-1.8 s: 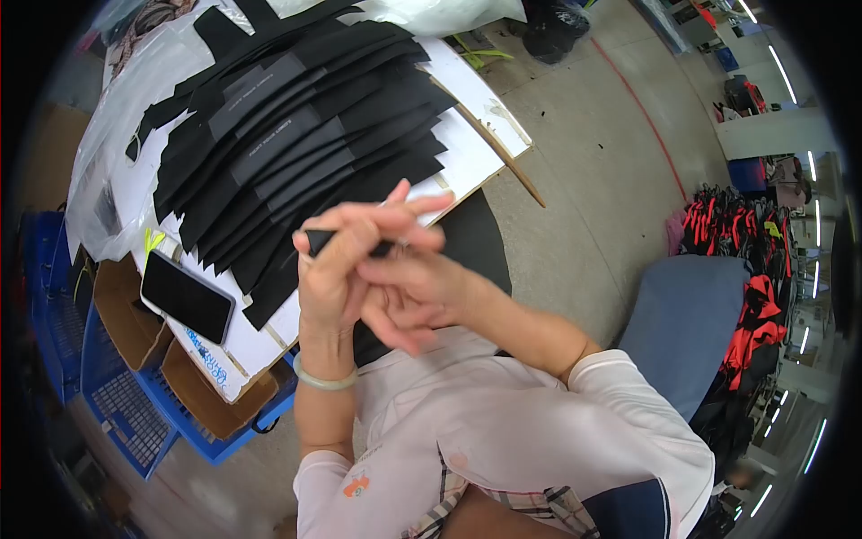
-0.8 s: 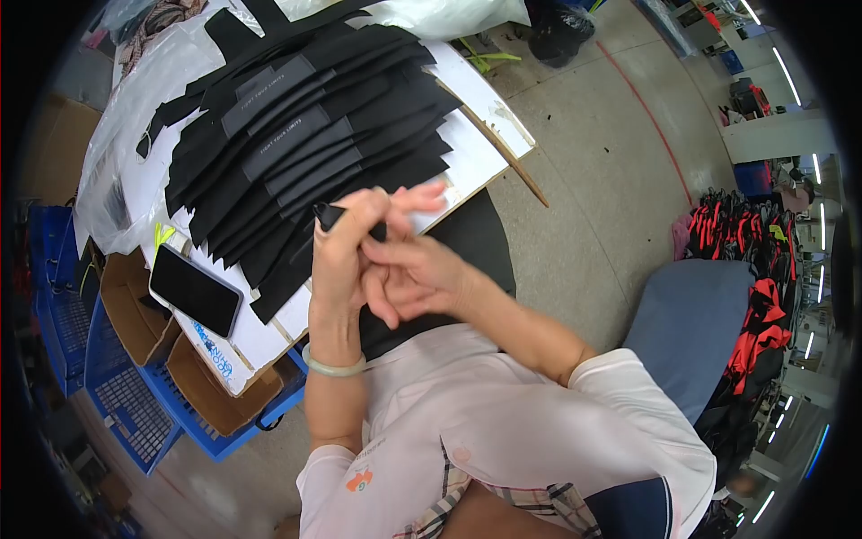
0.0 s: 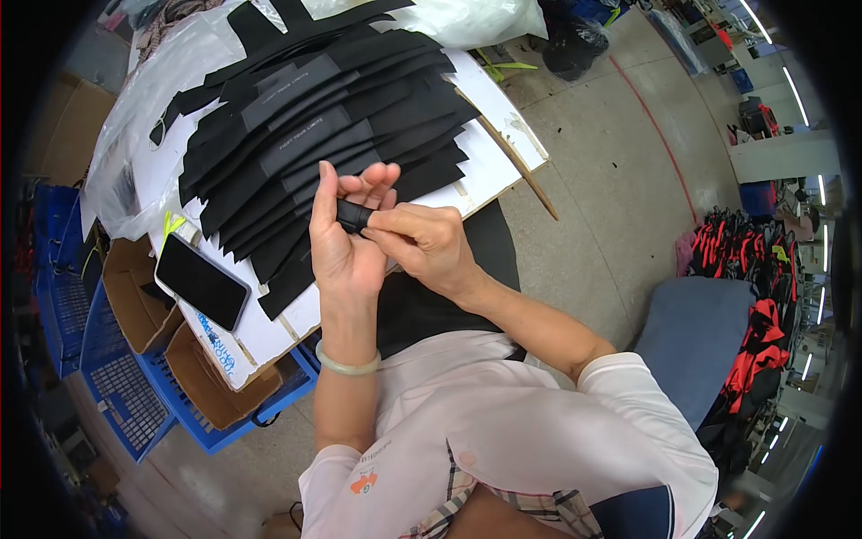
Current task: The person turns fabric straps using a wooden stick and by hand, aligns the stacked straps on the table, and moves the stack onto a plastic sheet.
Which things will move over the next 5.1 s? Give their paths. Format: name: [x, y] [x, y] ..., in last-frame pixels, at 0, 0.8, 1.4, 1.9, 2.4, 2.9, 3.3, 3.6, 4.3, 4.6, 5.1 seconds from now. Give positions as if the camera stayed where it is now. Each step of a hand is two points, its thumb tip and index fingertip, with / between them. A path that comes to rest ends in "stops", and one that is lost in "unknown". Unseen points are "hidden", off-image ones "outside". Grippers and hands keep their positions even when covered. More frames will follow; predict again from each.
black fabric sleeve with printed text: [354, 216] [374, 226] [401, 137] [374, 125] [289, 92] [320, 90] [310, 110] [319, 154] [456, 194] [436, 183] [364, 189]
wooden stick: [510, 152] [510, 152] [524, 148] [493, 205] [451, 191] [398, 136] [509, 190] [534, 177] [520, 170] [513, 166] [500, 160]
left hand: [317, 171]/[350, 191] [348, 161]/[358, 207] [364, 74]/[389, 118] [357, 62]/[366, 102] [323, 60]/[326, 120] [368, 89]/[390, 133] [348, 110]/[380, 85] [354, 164]/[400, 137] [469, 222]/[498, 230] [452, 220]/[471, 224] [372, 178]/[405, 167]
right hand: [377, 232]/[378, 223] [408, 253]/[394, 240] [552, 208]/[556, 182] [589, 279]/[585, 257] [558, 259]/[551, 234] [502, 235]/[487, 213] [573, 272]/[567, 261] [579, 249]/[574, 242] [440, 157]/[445, 149] [418, 152]/[430, 141] [273, 2]/outside

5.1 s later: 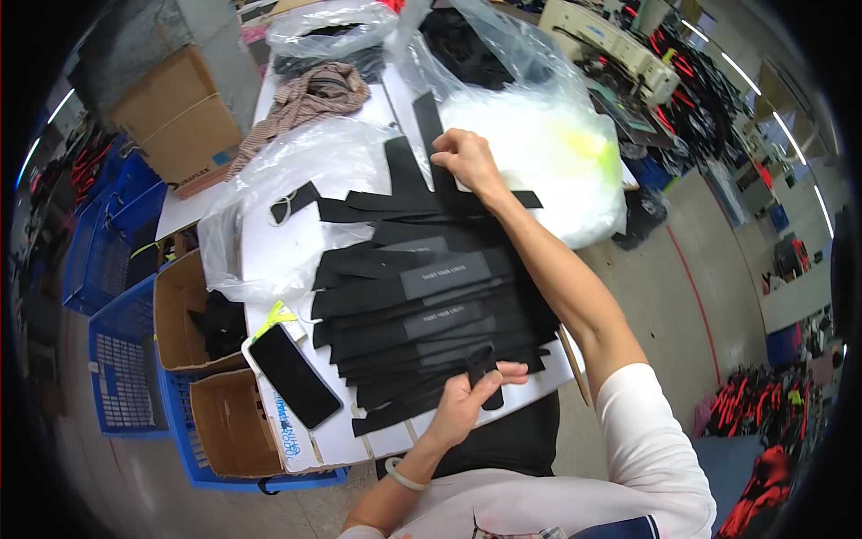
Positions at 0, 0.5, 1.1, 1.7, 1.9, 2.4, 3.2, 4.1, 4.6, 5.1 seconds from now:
black fabric sleeve with printed text: [485, 377] [490, 384] [356, 221] [529, 389] [540, 408] [564, 427] [517, 402] [515, 393] [500, 376] [509, 385]
single black fabric strap: [404, 166] [398, 155] [427, 112] [591, 411] [601, 469] [586, 466] [562, 418] hidden hidden hidden
left hand: [496, 374]/[516, 368] [499, 382]/[516, 374] [376, 213]/[374, 179] [557, 395]/[565, 384] [568, 418]/[573, 408] [581, 434]/[578, 440] [527, 377]/[534, 385] [537, 380]/[535, 375] [523, 361]/[534, 363] [532, 362]/[548, 379]
right hand: [434, 159]/[440, 144] [412, 133]/[415, 128] [458, 75]/[464, 83] [582, 413]/[585, 393] [585, 426]/[586, 420] [583, 450]/[588, 443] [566, 440]/[571, 435] [526, 426]/[532, 425] [510, 423]/[512, 407] [539, 445]/[545, 421]

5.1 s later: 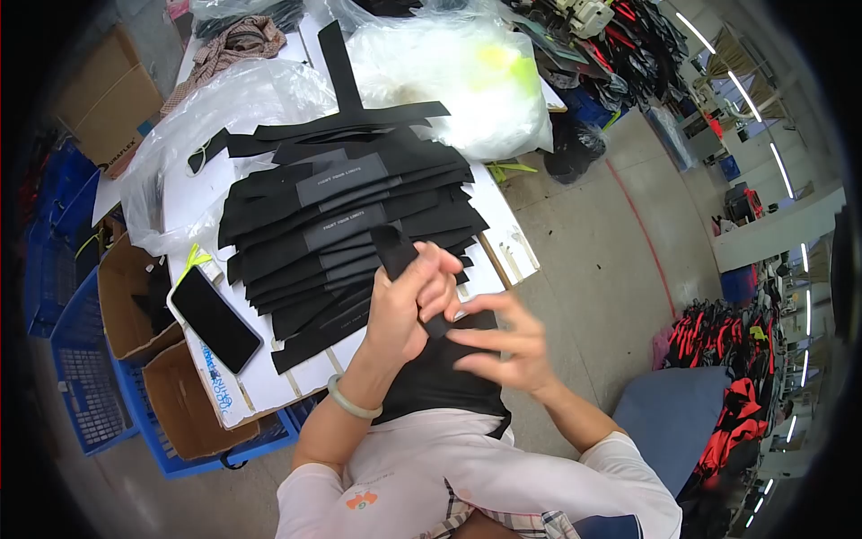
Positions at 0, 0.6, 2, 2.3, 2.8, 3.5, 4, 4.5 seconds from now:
black fabric sleeve with printed text: [408, 276] [470, 344] [464, 353] [469, 351] [469, 364] [470, 356] [474, 294] [439, 264]
single black fabric strap: hidden [483, 335] [489, 343] [486, 347] [492, 364] [479, 289] [480, 279] [429, 239]
left hand: [430, 246]/[454, 267] [502, 364]/[484, 340] [464, 341]/[453, 340] [483, 351]/[470, 342] [493, 371]/[488, 351] [484, 338]/[494, 360] [477, 317]/[490, 323] [455, 291]/[465, 287]
right hand: [462, 354]/[464, 324] [493, 347]/[478, 319] [473, 347]/[499, 348] [490, 346]/[499, 344] [475, 391]/[481, 353] [476, 219]/[474, 218] [467, 233]/[468, 236] [446, 254]/[441, 249]

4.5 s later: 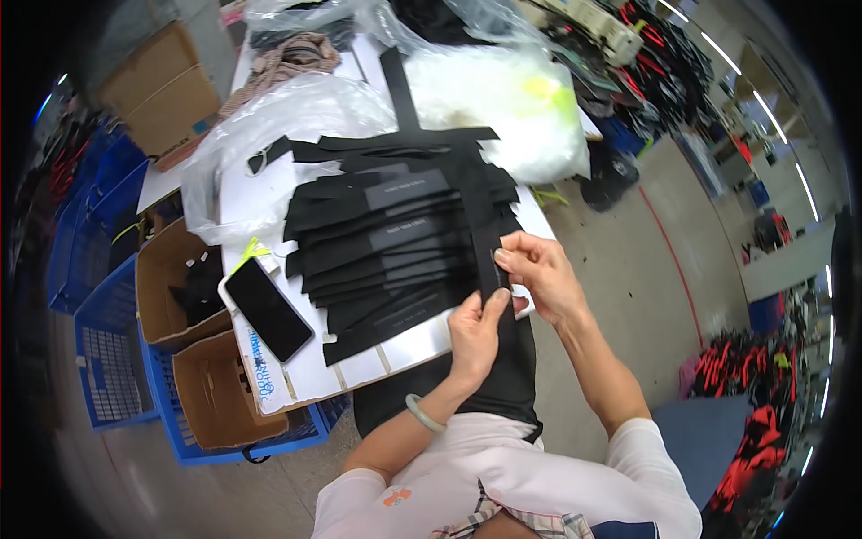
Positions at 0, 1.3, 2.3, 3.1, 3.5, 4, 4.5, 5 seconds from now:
black fabric sleeve with printed text: [493, 267] [421, 189] stops
single black fabric strap: [488, 243] [406, 194] stops
bunch of plain black straps: [393, 141] [391, 148] [402, 143] [410, 147] [394, 139] [434, 56] [466, 48] [566, 181]
left hand: [504, 293]/[512, 291] [462, 325]/[469, 315] [465, 325]/[470, 317] [441, 224]/[420, 179] [433, 219]/[420, 183] [447, 220]/[417, 173] [456, 61]/[454, 63] [491, 148]/[503, 145]
right hand: [499, 258]/[494, 254] [393, 159]/[385, 140] [411, 155]/[399, 135] [416, 159]/[399, 136] [413, 157]/[392, 136] [423, 52]/[414, 30] [482, 73]/[458, 40] [570, 237]/[558, 193]

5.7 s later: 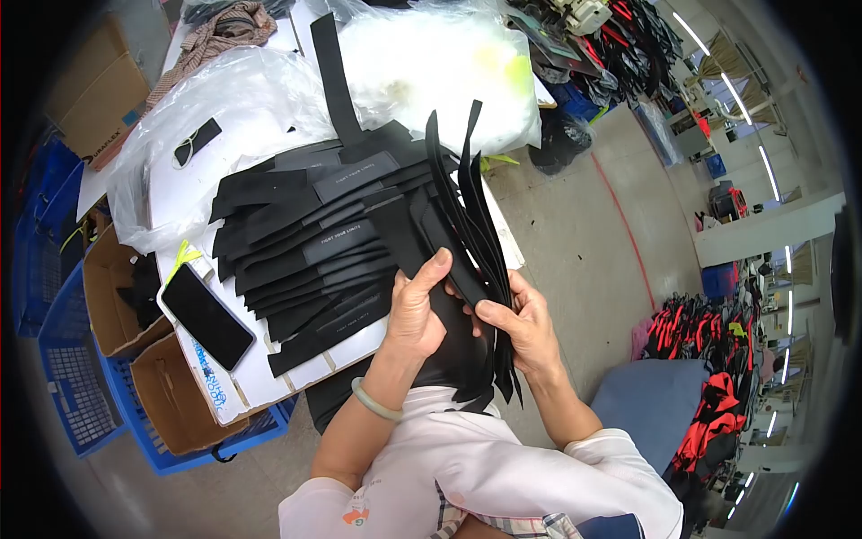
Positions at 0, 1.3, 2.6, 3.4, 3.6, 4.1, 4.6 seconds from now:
bunch of plain black straps: [474, 269] [466, 251] [475, 288] [455, 285] [450, 294] [441, 285] [442, 283]
left hand: [445, 254]/[453, 249] [469, 261]/[474, 252] [462, 277]/[464, 258] [448, 259]/[462, 247] [440, 262]/[457, 247] [443, 270]/[459, 251] [459, 271]/[455, 246]
right hand: [476, 303]/[477, 276] [475, 302]/[519, 281] [475, 358]/[510, 304] [456, 316]/[484, 273] [465, 259]/[487, 213] [445, 212]/[456, 207] [512, 227]/[530, 223]

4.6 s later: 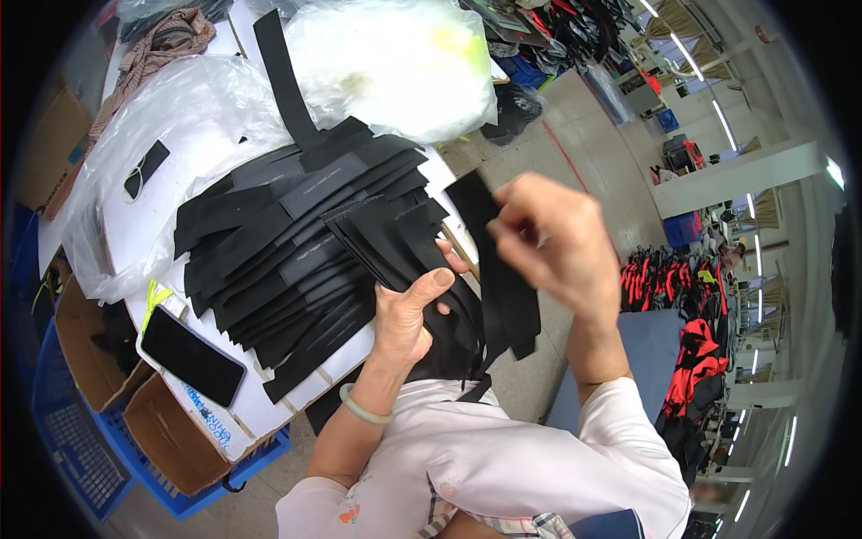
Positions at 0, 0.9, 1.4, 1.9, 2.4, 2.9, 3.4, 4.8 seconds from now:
bunch of plain black straps: [438, 290] [426, 286] [440, 279] [453, 281] [461, 293] [467, 294] [470, 291] [466, 287]
left hand: [450, 274]/[441, 247] [426, 262]/[434, 243] [475, 297]/[465, 256] [502, 307]/[492, 266] [499, 309]/[491, 264] [493, 292]/[484, 258] [506, 300]/[494, 268] [470, 264]/[473, 251]
right hand: [504, 228]/[524, 224] [516, 227]/[512, 229] [484, 284]/[496, 274] [491, 251]/[490, 228] [475, 233]/[481, 219] [489, 236]/[497, 224] [480, 267]/[479, 212] [494, 239]/[491, 198]

